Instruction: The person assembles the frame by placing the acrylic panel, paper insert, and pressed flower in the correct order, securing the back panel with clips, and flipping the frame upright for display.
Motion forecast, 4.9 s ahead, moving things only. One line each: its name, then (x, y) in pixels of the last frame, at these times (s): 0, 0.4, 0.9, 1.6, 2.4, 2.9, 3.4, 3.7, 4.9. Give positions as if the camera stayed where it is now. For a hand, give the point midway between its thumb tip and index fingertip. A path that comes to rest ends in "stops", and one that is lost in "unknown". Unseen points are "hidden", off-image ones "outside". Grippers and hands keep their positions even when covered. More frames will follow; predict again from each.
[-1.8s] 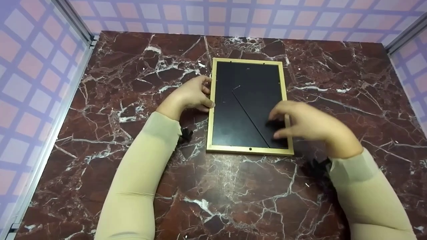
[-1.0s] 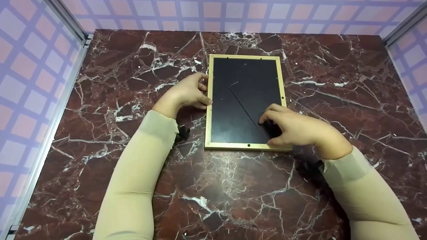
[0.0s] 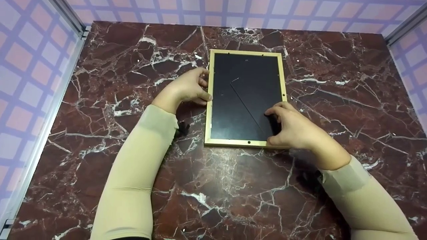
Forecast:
right hand: (265, 125) (264, 125) (262, 125) (261, 126) (256, 117) (229, 116) (225, 126) (225, 128) (227, 122)

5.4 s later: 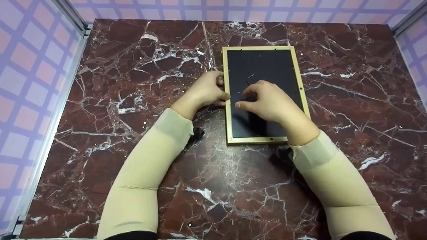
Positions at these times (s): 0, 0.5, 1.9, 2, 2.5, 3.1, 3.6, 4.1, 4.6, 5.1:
wooden picture frame with pressed flowers and black back: (264, 93) (265, 93) (265, 93) (265, 94) (266, 98) (266, 100) stops
right hand: (238, 97) (235, 93) (238, 93) (237, 92) (240, 75) (233, 67) (235, 68) (236, 67) (248, 57) (250, 50)

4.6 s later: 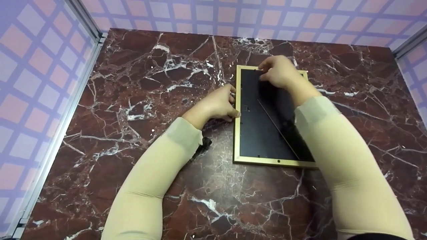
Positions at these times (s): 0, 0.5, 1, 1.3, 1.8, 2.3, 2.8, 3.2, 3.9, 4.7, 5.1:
right hand: (256, 72) (258, 65) (258, 69) (258, 69) (250, 78) (248, 78) (275, 71) (289, 71) (290, 76) (287, 77) (285, 78)

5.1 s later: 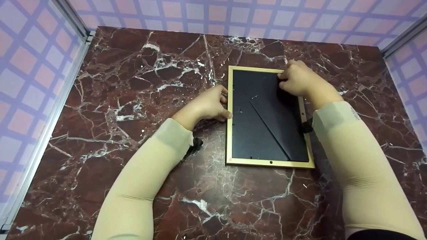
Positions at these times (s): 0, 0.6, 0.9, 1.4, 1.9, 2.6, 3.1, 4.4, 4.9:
wooden picture frame with pressed flowers and black back: (268, 114) (268, 115) (268, 114) (268, 114) (267, 112) (266, 93) (264, 78) (267, 45) (272, 47)
left hand: (227, 103) (229, 97) (230, 95) (231, 95) (229, 89) (225, 75) (222, 60) (216, 35) (218, 39)
right hand: (276, 77) (282, 96) (271, 112) (267, 115) (267, 110) (267, 95) (265, 81) (262, 64) (264, 70)

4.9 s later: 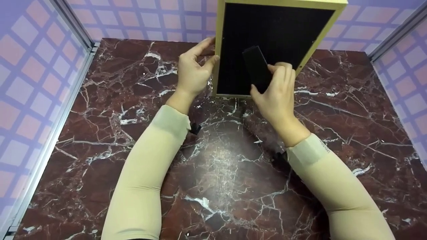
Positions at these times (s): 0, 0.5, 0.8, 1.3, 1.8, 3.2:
wooden picture frame with pressed flowers and black back: (266, 51) (267, 59) (267, 60) (267, 62) (266, 67) (265, 69)
left hand: (215, 45) (217, 54) (217, 54) (216, 56) (216, 60) (215, 61)
right hand: (259, 73) (260, 81) (260, 81) (271, 81) (329, 57) (329, 57)

